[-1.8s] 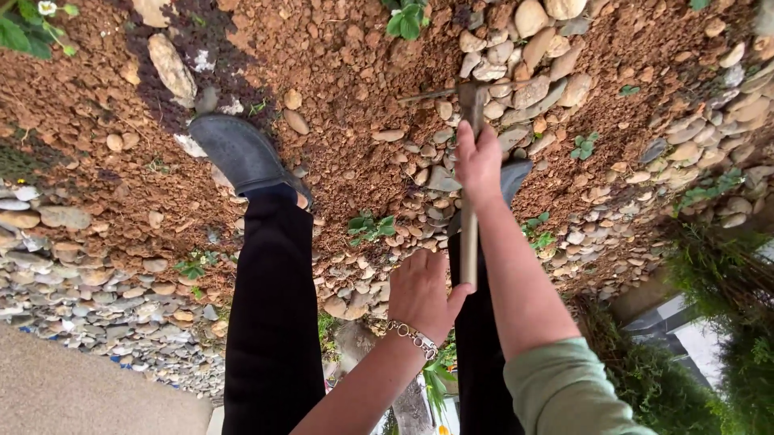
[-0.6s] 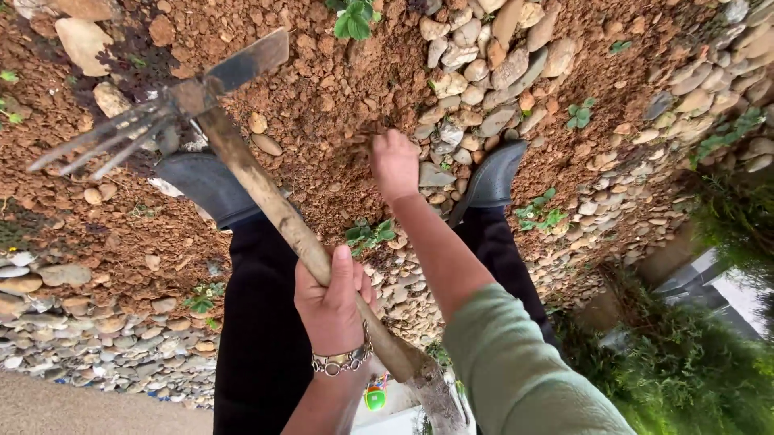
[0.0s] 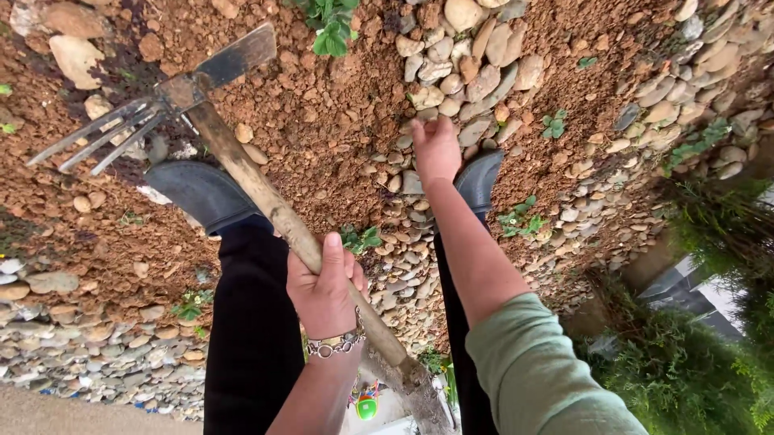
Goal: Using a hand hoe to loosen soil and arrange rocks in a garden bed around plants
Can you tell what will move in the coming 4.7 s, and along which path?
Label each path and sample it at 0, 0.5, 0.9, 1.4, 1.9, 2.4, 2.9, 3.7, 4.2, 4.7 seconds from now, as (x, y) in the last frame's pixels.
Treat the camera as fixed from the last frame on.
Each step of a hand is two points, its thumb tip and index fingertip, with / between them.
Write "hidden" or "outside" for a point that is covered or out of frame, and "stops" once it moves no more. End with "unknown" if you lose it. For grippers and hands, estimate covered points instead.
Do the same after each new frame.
wooden-handled hand hoe with fork: (250, 179) (258, 171) (312, 171) (384, 155) (368, 145) (380, 155) (382, 149) (395, 156) (389, 184) (373, 212)
left hand: (334, 234)/(338, 249) (340, 234)/(345, 245) (379, 247)/(376, 251) (417, 263)/(392, 249) (406, 264)/(387, 272) (401, 255)/(383, 266) (399, 254)/(387, 264) (385, 252)/(375, 262) (404, 289)/(393, 310) (403, 286)/(392, 303)
right hand: (408, 123)/(425, 130) (465, 144)/(474, 150) (455, 118)/(458, 128) (376, 153)/(390, 138) (357, 143)/(367, 134) (377, 149)/(383, 131) (383, 121)/(387, 132) (384, 136)/(388, 173) (408, 162)/(406, 162) (380, 208)/(379, 216)

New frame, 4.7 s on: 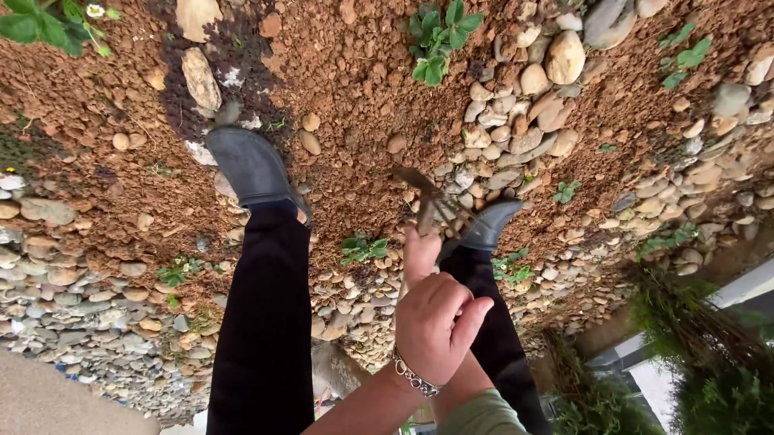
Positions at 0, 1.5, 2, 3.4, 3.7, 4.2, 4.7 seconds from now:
wooden-handled hand hoe with fork: (426, 230) (237, 176) (208, 165) (148, 172) (162, 169) (152, 159) (154, 137)
small round orange-tan stone: (311, 122) (311, 122) (311, 122) (311, 122) (311, 119) (284, 39) (275, 33)
small brown pebble: (397, 144) outside hidden hidden hidden hidden hidden
left hand: (488, 298)/(464, 310) (298, 208)/(312, 239) (272, 198)/(292, 223) (213, 192)/(243, 227) (230, 197)/(257, 222) (222, 185)/(250, 209) (224, 171)/(239, 206)
right hand: (411, 228)/(409, 234) outside (332, 15)/(331, 31) (268, 37)/(266, 44) (317, 138)/(307, 132) (312, 22)/(301, 11) outside

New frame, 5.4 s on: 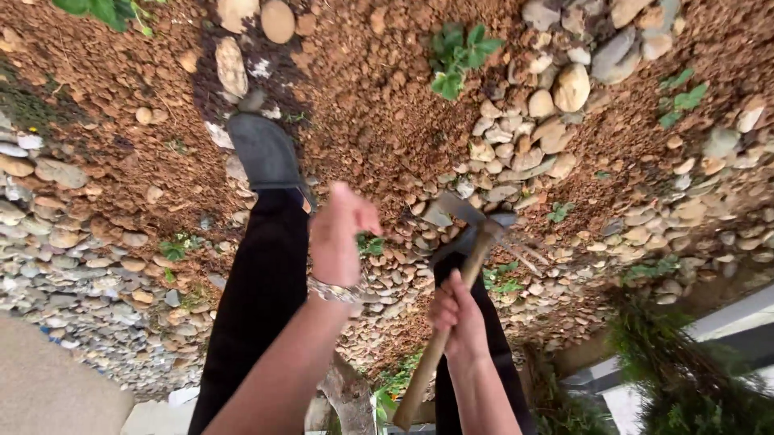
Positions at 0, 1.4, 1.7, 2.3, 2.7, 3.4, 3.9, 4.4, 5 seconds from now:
wooden-handled hand hoe with fork: (462, 284) outside outside outside outside (408, 166) (427, 141) (400, 144) (395, 193)
left hand: (328, 182)/(369, 226) outside outside outside outside (350, 337)/(366, 353) (359, 345)/(376, 364) (362, 336)/(379, 354) (356, 330)/(368, 355)
right hand: (454, 274)/(454, 295) outside outside outside outside (414, 213)/(415, 212) (419, 174)/(416, 180) (398, 192)/(399, 204) (388, 246)/(393, 254)

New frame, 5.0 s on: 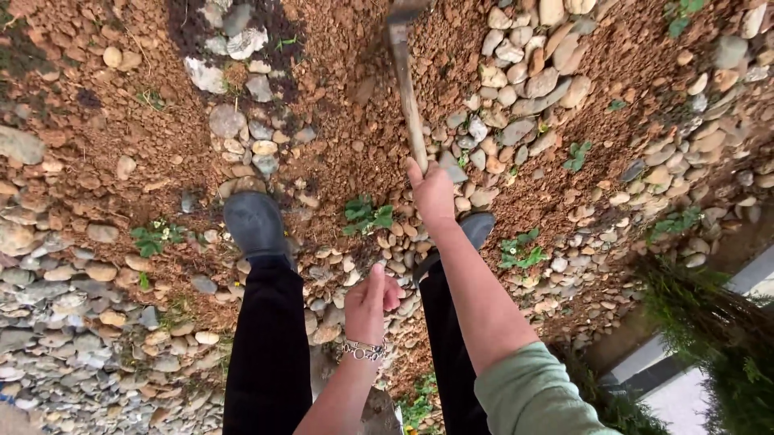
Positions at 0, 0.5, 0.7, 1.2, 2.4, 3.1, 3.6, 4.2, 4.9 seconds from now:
wooden-handled hand hoe with fork: (408, 91) (312, 146) (289, 145) (336, 88) (521, 181) (457, 148) (416, 180) (428, 170) (420, 174)
left hand: (378, 265)/(396, 297) (340, 260)/(355, 280) (329, 260)/(345, 284) (345, 230)/(353, 257) (488, 306)/(462, 319) (368, 255)/(370, 256) (324, 248)/(330, 250) (345, 245)/(348, 249) (340, 242)/(345, 247)
right hand: (405, 159)/(411, 176) (338, 160)/(356, 152) (360, 119)/(343, 89) (444, 158)/(440, 168) (514, 209)/(484, 224) (447, 172)/(441, 191) (401, 209)/(394, 223) (422, 212)/(436, 225) (429, 211)/(448, 218)

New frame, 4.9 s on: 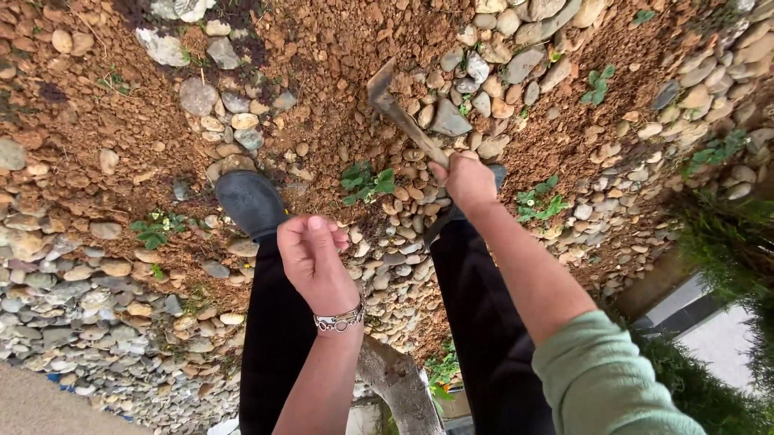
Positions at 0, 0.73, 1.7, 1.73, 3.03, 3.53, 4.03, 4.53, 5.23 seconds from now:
wooden-handled hand hoe with fork: (414, 130) (379, 175) (330, 178) (331, 173) (406, 148) (412, 194) (419, 211) (426, 210) (261, 197)
left hand: (315, 219)/(323, 224) (281, 220)/(295, 222) (189, 236)/(214, 232) (184, 238)/(210, 233) (221, 234)/(241, 231) (249, 224)/(266, 222) (267, 221)/(281, 222) (309, 214)/(308, 218) (293, 217)/(301, 224)
right hand: (428, 171)/(450, 176) (371, 189)/(367, 217) (324, 193)/(318, 220) (324, 192)/(318, 219) (409, 182)/(428, 191) (415, 226)/(427, 233) (416, 239)/(429, 251) (420, 240)/(430, 252) (387, 196)/(375, 202)

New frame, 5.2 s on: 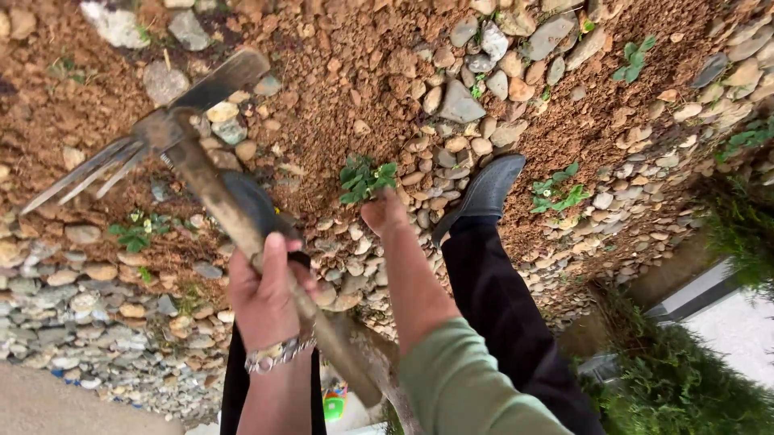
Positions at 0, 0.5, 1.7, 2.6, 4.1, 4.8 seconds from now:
wooden-handled hand hoe with fork: (230, 211) (249, 192) (244, 183) (246, 188) (472, 50) (432, 100)
left hand: (271, 235)/(282, 241) (290, 219)/(296, 226) (289, 213)/(302, 227) (290, 217)/(305, 232) (319, 230)/(336, 230) (310, 230)/(336, 232)
right hand: (388, 187)/(376, 193) (425, 193)/(429, 194) (374, 153)/(376, 146) (415, 131)/(420, 148) (437, 120)/(438, 115) (408, 158)/(412, 157)

